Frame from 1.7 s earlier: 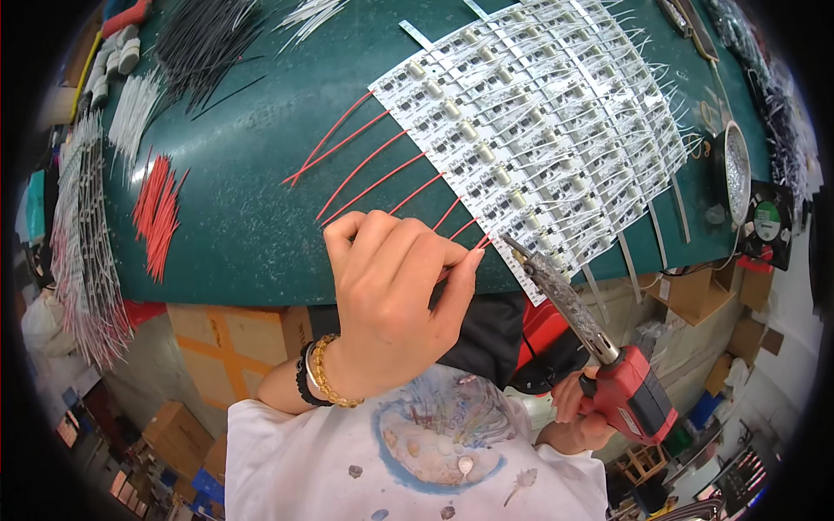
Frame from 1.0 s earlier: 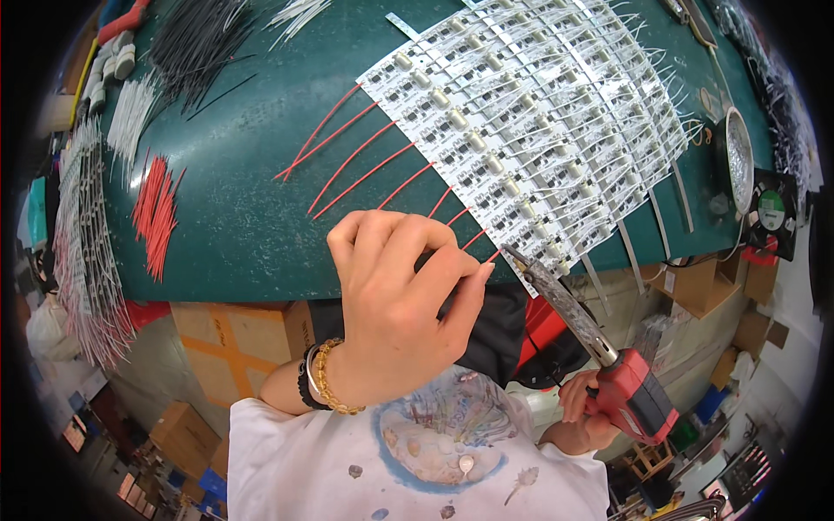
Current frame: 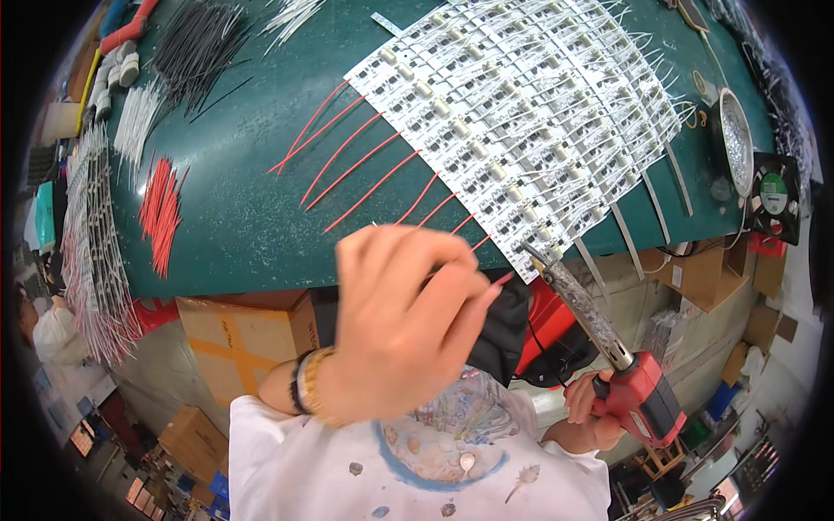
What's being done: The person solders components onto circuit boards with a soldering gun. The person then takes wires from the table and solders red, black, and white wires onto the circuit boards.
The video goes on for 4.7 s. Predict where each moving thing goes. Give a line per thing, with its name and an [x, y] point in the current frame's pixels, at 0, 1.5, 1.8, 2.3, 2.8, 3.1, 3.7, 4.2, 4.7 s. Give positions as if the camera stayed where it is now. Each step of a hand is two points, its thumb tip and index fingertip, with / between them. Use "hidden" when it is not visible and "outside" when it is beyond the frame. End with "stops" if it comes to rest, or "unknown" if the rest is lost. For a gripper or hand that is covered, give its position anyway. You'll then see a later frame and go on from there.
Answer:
red soldering gun: [624, 367] [631, 304] [635, 305] [634, 367] [613, 376] [614, 376] [652, 343] [641, 296] [625, 245]
red wire: [496, 283] [476, 281] stops
red wire: hidden hidden [158, 180] [402, 277] [507, 286] [504, 286] [473, 317] stops
small bunch of black wires: hidden hidden hidden hidden hidden hidden hidden [221, 29] [201, 20]
left hand: [469, 291]/[467, 288] [172, 178]/[167, 179] [168, 178]/[164, 184] [365, 290]/[357, 289] [481, 297]/[478, 300] [478, 294]/[479, 298] [444, 260]/[438, 248] [223, 30]/[219, 24] [203, 22]/[196, 33]
right hand: [607, 449]/[604, 365] [630, 381]/[618, 310] [627, 380]/[618, 316] [610, 437]/[611, 357] [590, 438]/[597, 393] [591, 441]/[590, 404] [615, 419]/[624, 336] unknown

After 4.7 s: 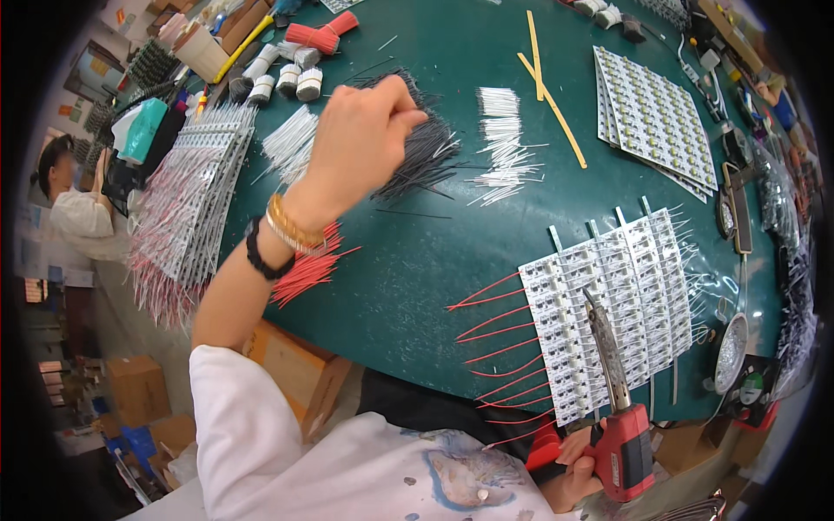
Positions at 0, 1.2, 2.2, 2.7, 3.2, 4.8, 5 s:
red soldering gun: [622, 413] [610, 379] [609, 379] [610, 380] [611, 384] [599, 404] [605, 401]
small bunch of black wires: [417, 119] [503, 279] [502, 276] [502, 275] [503, 275] [511, 288] [511, 288]
left hand: [418, 123]/[407, 127] [501, 283]/[487, 286] [502, 280]/[486, 284] [503, 279]/[489, 283] [503, 278]/[490, 283] [509, 292]/[493, 297] [511, 292]/[494, 297]
right hand: [589, 464]/[612, 412] [591, 451]/[591, 401] [581, 454]/[584, 403] [582, 454]/[593, 404] [578, 466]/[586, 405] [557, 471]/[565, 445] [563, 478]/[577, 412]

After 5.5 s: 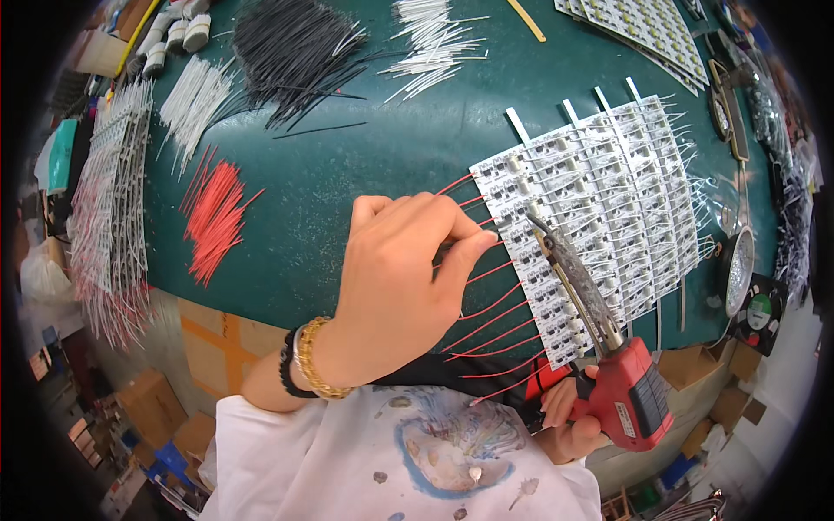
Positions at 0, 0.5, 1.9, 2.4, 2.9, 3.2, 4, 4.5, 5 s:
red soldering gun: [616, 354] [598, 357] [592, 371] [604, 372] [611, 391] [599, 386] [594, 382] [598, 382] [601, 381]
small bunch of black wires: [477, 228] [476, 230] hidden [484, 245] [488, 269] [489, 266] stops
right hand: [574, 446]/[586, 363] [552, 420]/[553, 412] [550, 428]/[551, 420] [571, 454]/[576, 378] [595, 459]/[595, 387] [564, 456]/[565, 411] [559, 433]/[553, 430] [567, 463]/[573, 389] [571, 450]/[565, 402]

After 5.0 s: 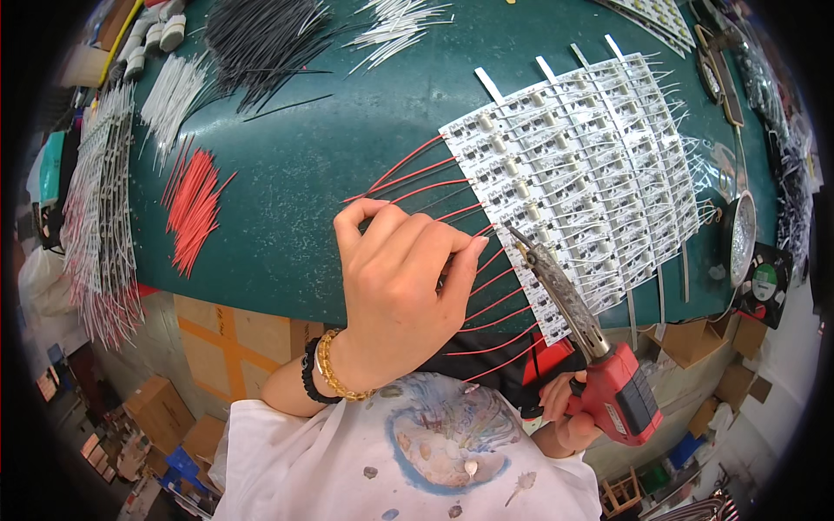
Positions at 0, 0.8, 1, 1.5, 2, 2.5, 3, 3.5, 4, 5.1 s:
red soldering gun: [603, 358] [610, 381] [599, 380] [609, 382] [607, 388] [593, 382] [598, 385] [602, 379] [617, 349] [621, 360]
small bunch of black wires: [477, 236] [485, 269] [479, 264] [486, 260] [492, 272] [487, 271] [490, 273] [473, 263] [456, 252] [456, 252]
left hand: [470, 238]/[461, 256] [477, 276]/[475, 279] [477, 262]/[476, 271] [480, 262]/[478, 271] [493, 288]/[494, 292] [488, 282]/[486, 288] [490, 283]/[489, 290] [485, 283]/[487, 287] [262, 26]/[253, 21] [274, 37]/[264, 44]
right hand: [575, 434]/[567, 382] [591, 459]/[591, 387] [566, 453]/[565, 403] [578, 460]/[581, 388] [576, 466]/[577, 391] [561, 440]/[560, 414] [563, 434]/[557, 426] [586, 450]/[578, 380] [603, 419]/[602, 360] [602, 423]/[604, 364]

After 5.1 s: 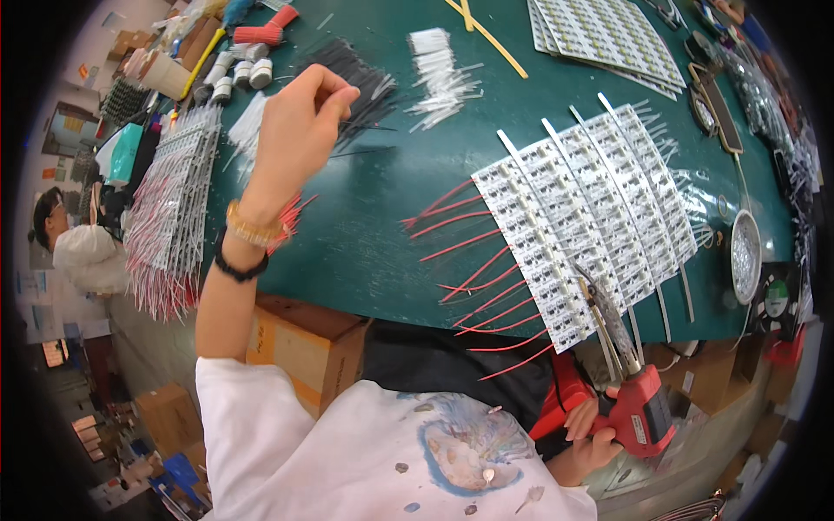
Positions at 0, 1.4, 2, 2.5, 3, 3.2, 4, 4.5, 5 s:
red soldering gun: [631, 379] [606, 415] [632, 421] [740, 385] [609, 427] [610, 424] [622, 432] [610, 435] [613, 432]
small bunch of black wires: [341, 94] hidden [512, 311] [482, 324] [522, 327] [522, 327] [465, 348] [528, 339] [529, 338]
right hand: [612, 440]/[615, 385] [577, 467]/[571, 449] [596, 489]/[615, 421] [702, 423]/[717, 388] [589, 476]/[574, 455] [587, 468]/[572, 459] [594, 497]/[602, 423] [586, 484]/[586, 456] [586, 486]/[591, 453]

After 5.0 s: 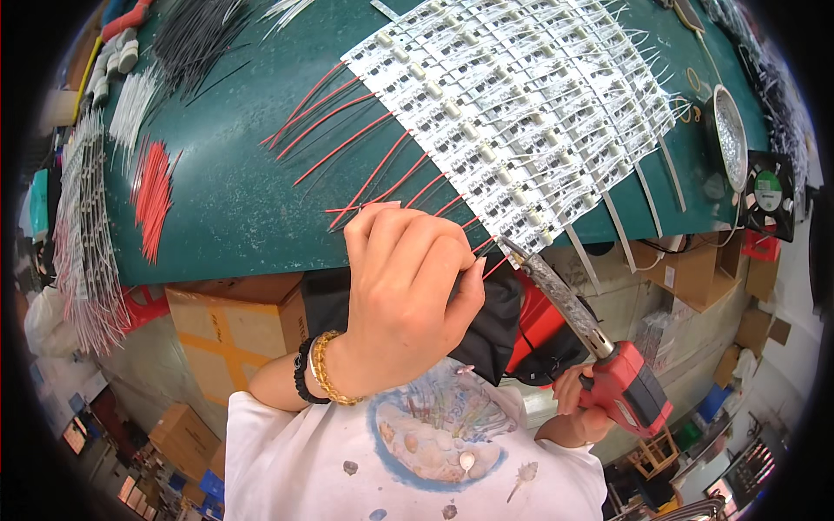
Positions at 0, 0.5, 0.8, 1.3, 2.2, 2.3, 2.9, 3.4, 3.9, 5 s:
red soldering gun: [609, 356] [615, 358] [626, 366] [600, 369] [621, 332] [621, 320] [591, 254] [605, 242] [615, 248] [618, 220]
small bunch of black wires: [477, 257] [478, 256] [486, 276] [498, 262] [472, 280] stops
small bunch of white wires: hidden hidden hidden hidden hidden hidden hidden [129, 113] [139, 106] [310, 122]
left hand: [463, 260]/[464, 266] [462, 260]/[463, 267] [470, 274]/[466, 279] [477, 279]/[478, 282] [475, 294]/[467, 287] [467, 303]/[459, 291] [281, 157]/[269, 116] [131, 123]/[124, 112] [136, 113]/[134, 110] [307, 130]/[291, 147]
right hand: [589, 427]/[587, 381] [599, 435]/[590, 355] [611, 438]/[592, 367] [583, 426]/[576, 396] [568, 394]/[586, 336] [558, 377]/[573, 329] [524, 288]/[524, 282] [550, 275]/[561, 254] [551, 283]/[586, 243] [598, 344]/[604, 241]

